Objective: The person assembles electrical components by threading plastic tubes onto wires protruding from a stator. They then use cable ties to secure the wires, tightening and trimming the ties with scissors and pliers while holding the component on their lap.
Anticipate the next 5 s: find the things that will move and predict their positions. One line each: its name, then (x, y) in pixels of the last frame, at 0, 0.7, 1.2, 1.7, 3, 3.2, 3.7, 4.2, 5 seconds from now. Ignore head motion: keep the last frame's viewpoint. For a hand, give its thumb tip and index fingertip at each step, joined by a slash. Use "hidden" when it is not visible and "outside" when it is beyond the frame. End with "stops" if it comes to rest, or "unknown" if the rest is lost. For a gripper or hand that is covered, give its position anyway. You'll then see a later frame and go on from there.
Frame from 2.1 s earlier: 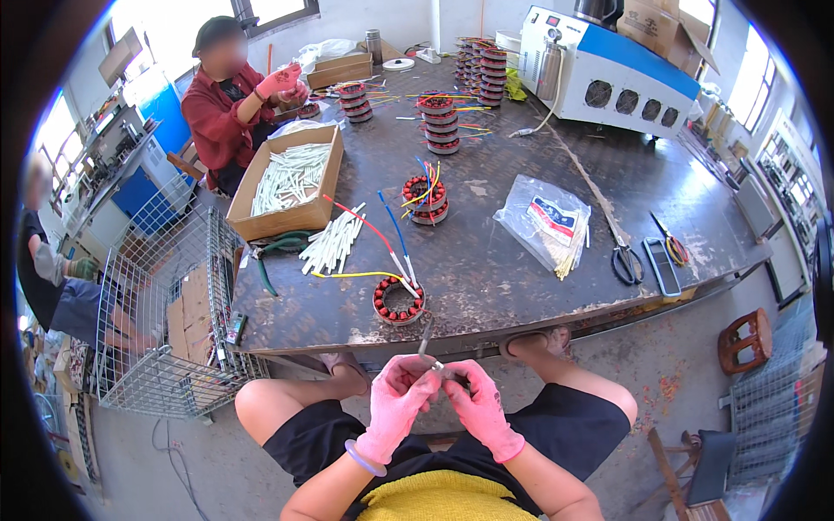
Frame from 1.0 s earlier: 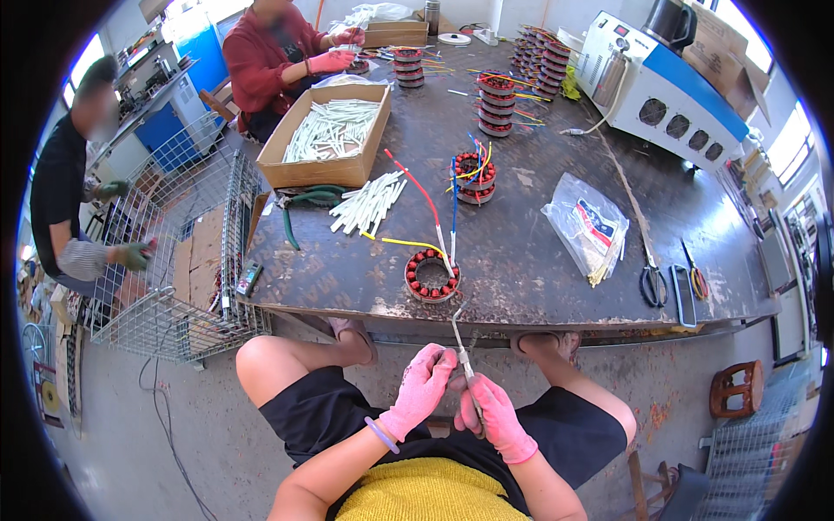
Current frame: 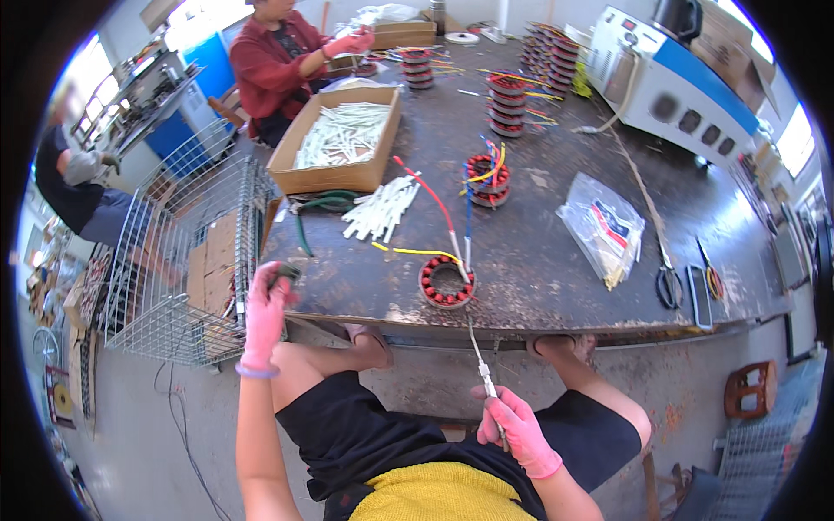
metal gas torch: (487, 379) (488, 403) (482, 404) (483, 403) (501, 396) (503, 390) (503, 388) (501, 390) (510, 391)
green lighter: (283, 274) (437, 343) (434, 341) (434, 339) (277, 278) stops
left hand: (286, 284)/(285, 270) (454, 353)/(437, 332) (451, 353)/(435, 328) (451, 353)/(433, 327) (273, 266)/(269, 255) (267, 266)/(263, 256) (484, 387)/(486, 391) (484, 383)/(484, 395) (432, 270)/(420, 255)
right hand: (491, 399)/(473, 397) (493, 424)/(475, 418) (489, 426)/(470, 421) (489, 425)/(470, 421) (510, 412)/(487, 411) (513, 405)/(487, 406) (519, 402)/(484, 409) (518, 405)/(484, 410) (525, 404)/(491, 409)

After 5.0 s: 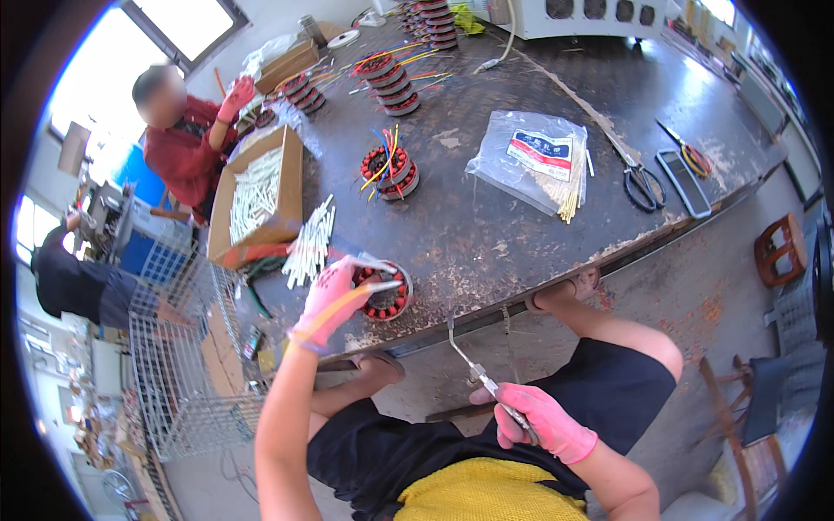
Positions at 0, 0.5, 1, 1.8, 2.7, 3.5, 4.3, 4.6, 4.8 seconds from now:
metal gas torch: (485, 379) (480, 393) (481, 401) stops
red stator with white-sleeved wires: (382, 292) (365, 284) (360, 275) stops
left hand: (374, 284)/(359, 274) (349, 287)/(346, 257) (329, 278)/(345, 238) stops
right hand: (503, 389)/(474, 402) (507, 407)/(473, 424) stops

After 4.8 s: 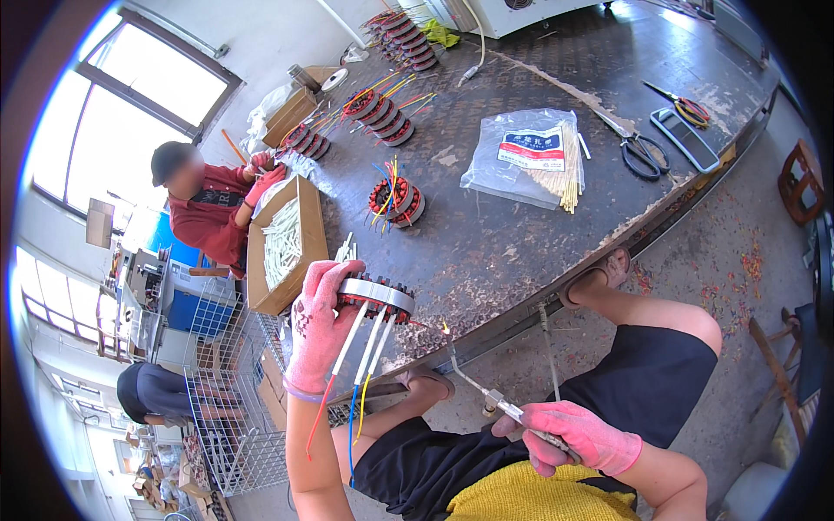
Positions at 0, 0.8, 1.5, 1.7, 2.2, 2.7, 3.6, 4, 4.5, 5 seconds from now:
metal gas torch: (502, 404) (501, 404) (501, 405) (500, 405) (506, 401) (516, 371) (496, 382) (467, 392) (335, 352) (327, 356)
red stator with white-sleeved wires: (375, 298) (375, 298) (374, 298) (374, 299) (374, 298) (405, 302) stops
right hand: (530, 411)/(498, 433) (531, 413)/(498, 435) (530, 412)/(497, 434) (529, 412)/(498, 434) (534, 410)/(504, 432) (543, 380)/(513, 398) (528, 390)/(503, 415) (506, 412)/(505, 405) (363, 360)/(370, 349) (422, 346)/(422, 323)

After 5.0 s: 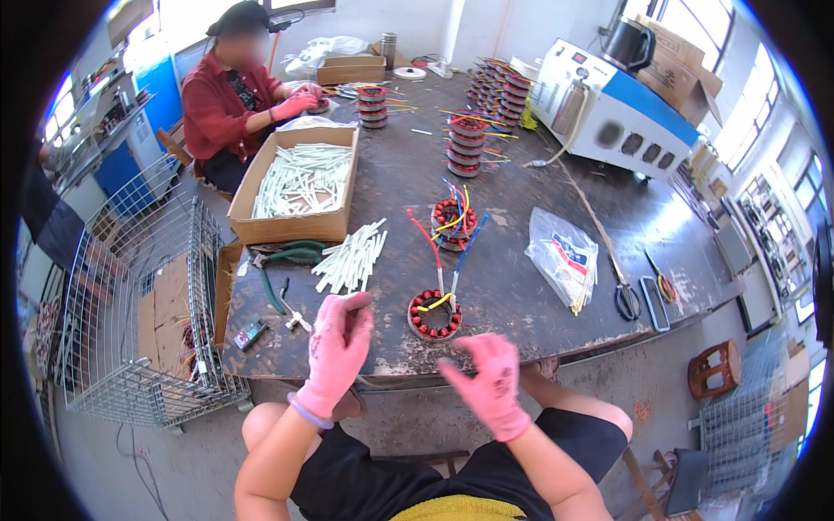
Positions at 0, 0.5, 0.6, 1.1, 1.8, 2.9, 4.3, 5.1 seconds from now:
red stator with white-sleeved wires: (434, 315) (423, 317) (428, 312) (435, 251) (396, 200) stops
red stator with coloured wires: (453, 218) (453, 218) (453, 218) (453, 218) (454, 219) (437, 323) (438, 318) (442, 316)
left hand: (372, 321)/(367, 304) (422, 350)/(418, 325) (427, 347)/(423, 320) (434, 289)/(427, 261) (403, 217)/(388, 205) (397, 292)/(388, 259) (443, 360)/(442, 348) (436, 341)/(434, 331)
right hand: (442, 363)/(457, 343) (538, 323)/(553, 304) (541, 303)/(562, 277) (539, 320)/(557, 284) (473, 225)/(477, 228) (450, 320)/(464, 314) (449, 316)/(444, 311) (446, 314)/(442, 312)

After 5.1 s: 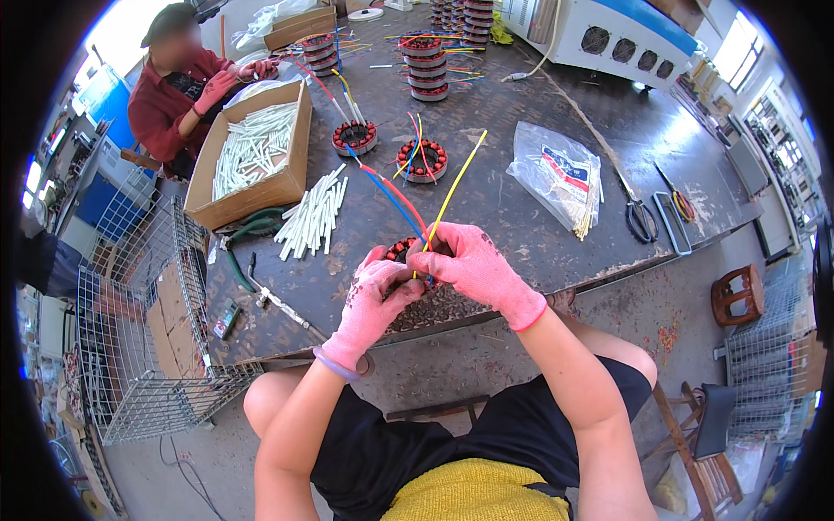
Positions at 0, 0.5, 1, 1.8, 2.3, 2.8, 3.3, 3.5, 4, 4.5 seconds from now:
red stator with coloured wires: (412, 262) (408, 265) (407, 266) (415, 263) (414, 265) (427, 258) (378, 272) (366, 269) (353, 262) (349, 264)
left hand: (415, 291)/(412, 279) (422, 298)/(415, 279) (433, 290)/(418, 282) (449, 291)/(443, 276) (445, 285)/(441, 273) (446, 270)/(449, 258) (426, 259)/(449, 240) (411, 259)/(433, 240) (404, 293)/(414, 272) (407, 291)/(419, 272)
right hand: (411, 261)/(410, 257) (419, 276)/(413, 266) (423, 269)/(432, 269) (443, 260)/(437, 250) (444, 253)/(436, 246) (442, 236)/(435, 216) (464, 140)/(434, 145) (338, 124)/(334, 132) (271, 173)/(287, 156) (283, 173)/(291, 158)

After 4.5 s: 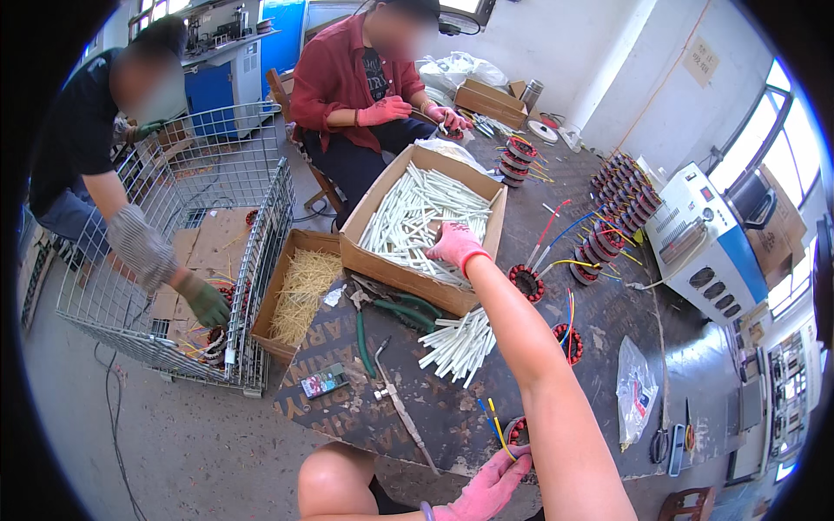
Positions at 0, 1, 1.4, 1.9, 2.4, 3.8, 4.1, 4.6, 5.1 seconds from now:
red stator with coloured wires: (521, 436) (529, 438) (548, 448) (548, 447) (537, 449) (543, 451) stops
bunch of white plastic tubes: hidden (640, 368) (570, 426) (600, 437) (678, 413) (636, 423) (618, 440) (620, 434) (615, 434)
left hand: (529, 461)/(535, 446) (553, 471)/(565, 449) (542, 487)/(561, 472) (543, 479)/(558, 467) (552, 452)/(560, 452) (560, 448)/(569, 446) (562, 442)/(566, 437) (565, 444)/(569, 441) (570, 449)/(570, 443)
right hand: (429, 254)/(439, 240) (628, 373)/(625, 370) (563, 431)/(567, 426) (604, 429)/(590, 429) (674, 412)/(661, 404) (623, 431)/(617, 424) (610, 442)/(598, 438) (612, 435)/(603, 420) (599, 441)/(593, 433)

